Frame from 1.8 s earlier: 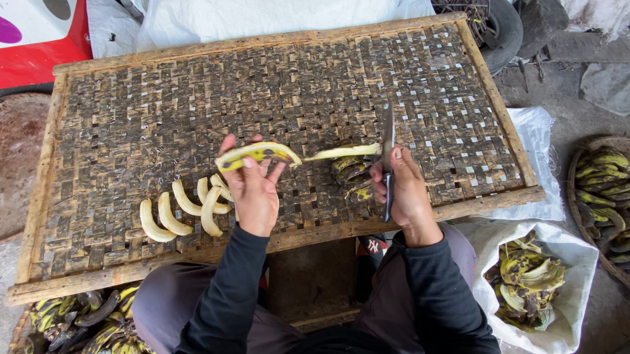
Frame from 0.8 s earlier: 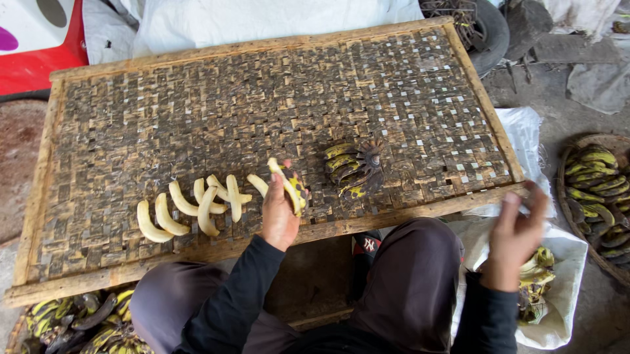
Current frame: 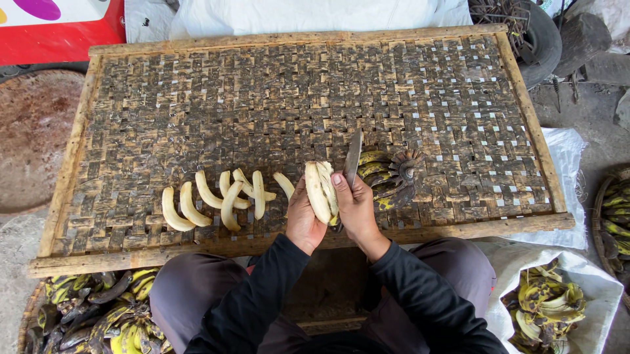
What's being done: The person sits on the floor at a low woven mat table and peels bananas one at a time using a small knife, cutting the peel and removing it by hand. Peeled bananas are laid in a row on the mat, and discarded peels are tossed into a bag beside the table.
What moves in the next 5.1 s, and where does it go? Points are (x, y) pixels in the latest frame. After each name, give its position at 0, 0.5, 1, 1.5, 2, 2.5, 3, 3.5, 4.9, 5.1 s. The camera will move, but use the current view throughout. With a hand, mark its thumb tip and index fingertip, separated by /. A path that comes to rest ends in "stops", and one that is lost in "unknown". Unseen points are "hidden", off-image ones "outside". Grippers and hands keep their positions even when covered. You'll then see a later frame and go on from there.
small knife: (351, 169) (367, 166) (561, 192) (468, 200) (379, 208) (292, 215) (292, 205) (298, 190) (422, 158) (416, 153)
banana: (316, 193) (326, 193) (322, 196) (315, 190) (293, 188) (266, 183) (292, 189) (307, 199) (242, 192) (242, 194)
banana peel: (330, 192) (339, 188) (489, 197) (564, 293) (556, 308) stops
left hand: (310, 180)/(316, 167) (325, 180)/(324, 164) (312, 171)/(332, 164) (300, 163)/(314, 153) (268, 162)/(278, 150) (236, 170)/(243, 151) (269, 168)/(283, 156) (291, 171)/(306, 166) (246, 170)/(227, 162) (264, 172)/(245, 159)
right hand: (335, 177)/(330, 181) (352, 172)/(343, 175) (523, 201)/(510, 202) (556, 286)/(569, 305) (425, 225)/(414, 194) (300, 223)/(295, 194) (307, 214)/(306, 185) (316, 200)/(314, 176) (398, 162)/(420, 158) (392, 164)/(408, 162)

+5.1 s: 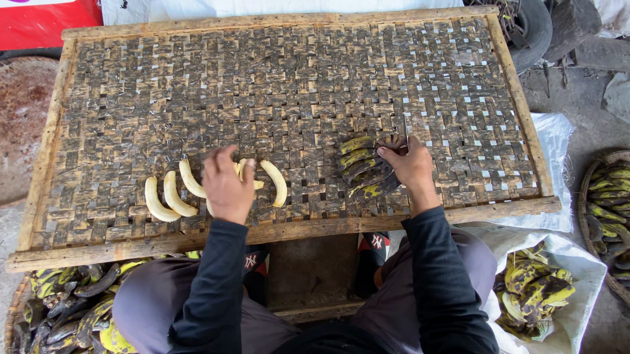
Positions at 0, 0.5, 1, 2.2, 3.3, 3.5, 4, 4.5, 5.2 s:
small knife: (406, 140) (391, 139) (361, 156) hidden (333, 156) (297, 194) (314, 174) (312, 172) (351, 156)
banana: hidden hidden hidden (324, 163) (306, 152) (297, 157) (319, 170) (319, 171) (326, 162)
bunch of unpeeled bananas: (370, 164) (346, 169) (333, 172) (333, 183) stops
dark banana crown stem: (394, 147) (368, 151) (340, 165) hidden hidden hidden hidden hidden hidden
left hand: (251, 160)/(232, 148) (358, 212)/(329, 155) (349, 202)/(319, 149) (322, 163)/(321, 154) (312, 147)/(319, 144) (303, 154)/(305, 148) (323, 179)/(321, 160) (323, 179)/(322, 162) (326, 174)/(323, 152)
right hand: (382, 151)/(398, 149) (356, 152)/(363, 154) (354, 155)/(350, 151) (570, 263)/(579, 267) (326, 154)/(340, 150) (299, 212)/(311, 181) (326, 180)/(324, 150) (323, 181)/(327, 154) (355, 143)/(346, 150)

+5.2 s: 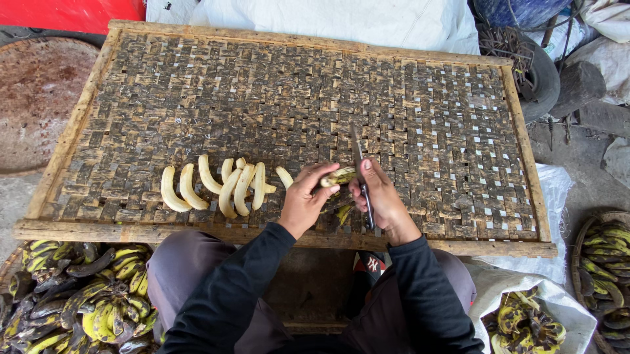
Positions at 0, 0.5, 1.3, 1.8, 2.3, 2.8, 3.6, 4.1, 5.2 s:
small knife: (361, 175) (424, 181) hidden hidden (364, 177) (375, 177) (321, 209) (432, 193) (334, 209)
banana: (338, 177) (250, 143) (308, 191) (332, 202) (328, 190) (323, 191) (311, 196) (318, 198) (305, 186)
banana peel: hidden hidden hidden hidden hidden (345, 181) (313, 188) (372, 189) (536, 343)
left hand: (335, 188)/(336, 167) (234, 141)/(240, 128) (295, 165)/(317, 171) (313, 178)/(341, 175) (307, 175)/(325, 168) (331, 190)/(330, 165) (305, 174)/(317, 168) (312, 174)/(328, 168) (286, 165)/(296, 156)
right hand: (367, 163)/(357, 169) (438, 163)/(417, 163) (542, 302)/(548, 311) (378, 214)/(396, 197) (343, 185)/(339, 183) (356, 182)/(350, 190) (317, 219)/(317, 199) (398, 200)/(395, 192) (506, 242)/(499, 218)

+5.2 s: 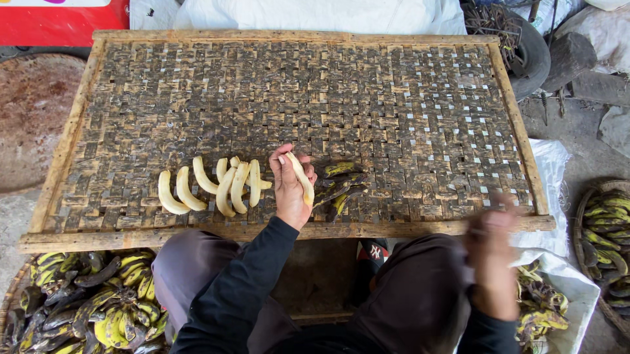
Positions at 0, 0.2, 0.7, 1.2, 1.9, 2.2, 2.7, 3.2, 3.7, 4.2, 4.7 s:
small knife: (330, 198) (313, 203) (299, 203) (299, 203) (300, 198) (296, 194) (299, 188) (302, 178) (361, 153) (344, 170) (317, 195)
banana: (301, 179) (292, 174) (285, 173) (285, 174) (291, 180) (298, 185) (308, 198) (310, 199) (258, 181) (247, 184) (234, 188)
banana: (331, 194) (331, 194) (331, 194) (331, 194) (331, 194) (331, 194) (331, 194) (331, 194) (331, 194) (330, 192) (311, 185)
left hand: (280, 159)/(290, 150) (269, 155)/(276, 145) (259, 159)/(268, 147) (259, 159)/(268, 149) (266, 161)/(278, 153) (275, 162)/(290, 159) (300, 174)/(313, 175) (300, 175)/(312, 171) (272, 159)/(266, 150) (273, 164)/(265, 160) (313, 179)/(305, 171)
right hand: (501, 216)/(495, 194) (324, 212)/(315, 189) (311, 213)/(306, 188) (312, 213)/(306, 190) (309, 207)/(309, 183) (311, 205)/(310, 182) (318, 200)/(321, 178) (323, 194)/(319, 174) (350, 172)/(365, 144) (342, 184)/(355, 177) (312, 216)/(325, 190)

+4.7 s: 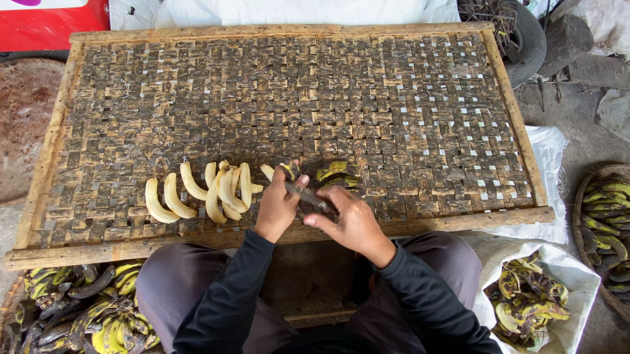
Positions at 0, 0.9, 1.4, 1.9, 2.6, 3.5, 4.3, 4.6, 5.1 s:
small knife: (310, 199) (310, 186) (363, 172) (529, 198) (572, 225) (301, 184) (369, 166) (337, 173) (337, 175)
banana: (303, 189) (314, 195) (294, 171) (267, 184) (308, 196) (298, 194) (299, 185) (282, 182) (294, 196)
strip of banana peel: hidden hidden (337, 169) (494, 177) hidden hidden hidden hidden hidden
banana peel: hidden hidden hidden hidden hidden hidden (340, 174) (323, 184) (318, 200)
left hand: (307, 180)/(298, 171) (318, 201)/(318, 180) (292, 175)/(287, 152) (247, 158)/(260, 161) (290, 179)/(308, 169) (282, 186)/(296, 178) (298, 179)/(298, 168) (287, 180)/(271, 168) (310, 200)/(290, 189)
right hand: (306, 220)/(319, 193) (323, 197)/(331, 183) (368, 163)/(364, 173) (553, 194)/(518, 186) (540, 227)/(564, 224) (308, 193)/(309, 179) (355, 165)/(348, 164) (316, 191)/(330, 176) (322, 186)/(319, 183)

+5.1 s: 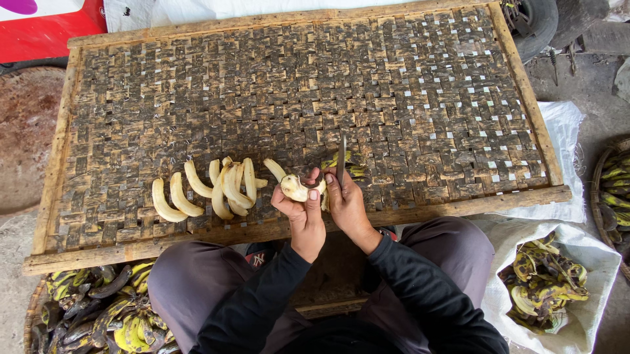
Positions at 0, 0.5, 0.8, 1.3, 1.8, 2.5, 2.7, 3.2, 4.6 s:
small knife: (342, 165) (342, 166) (341, 168) (328, 178) (332, 184) (613, 232) (608, 260) (626, 237) (279, 210)
banana: (299, 189) (316, 198) (291, 180) (297, 176) (308, 194) (310, 188) (302, 185) (289, 185) (268, 186)
banana peel: (324, 192) (331, 187) (319, 192) (312, 190) (316, 181) (583, 205) hidden hidden hidden
left hand: (316, 192)/(295, 183) (327, 198)/(310, 192) (281, 179)/(277, 162) (295, 176)/(292, 156) (295, 176)/(314, 166) (294, 168)/(318, 157) (283, 161)/(310, 153) (263, 162)/(279, 146) (233, 174)/(242, 163)
right hand: (328, 178)/(324, 174) (333, 183)/(325, 177) (329, 183)/(322, 176) (313, 202)/(315, 194) (323, 193)/(327, 185) (583, 233)/(590, 234) (595, 274)/(613, 277) (617, 242)/(623, 244) (296, 219)/(291, 192)

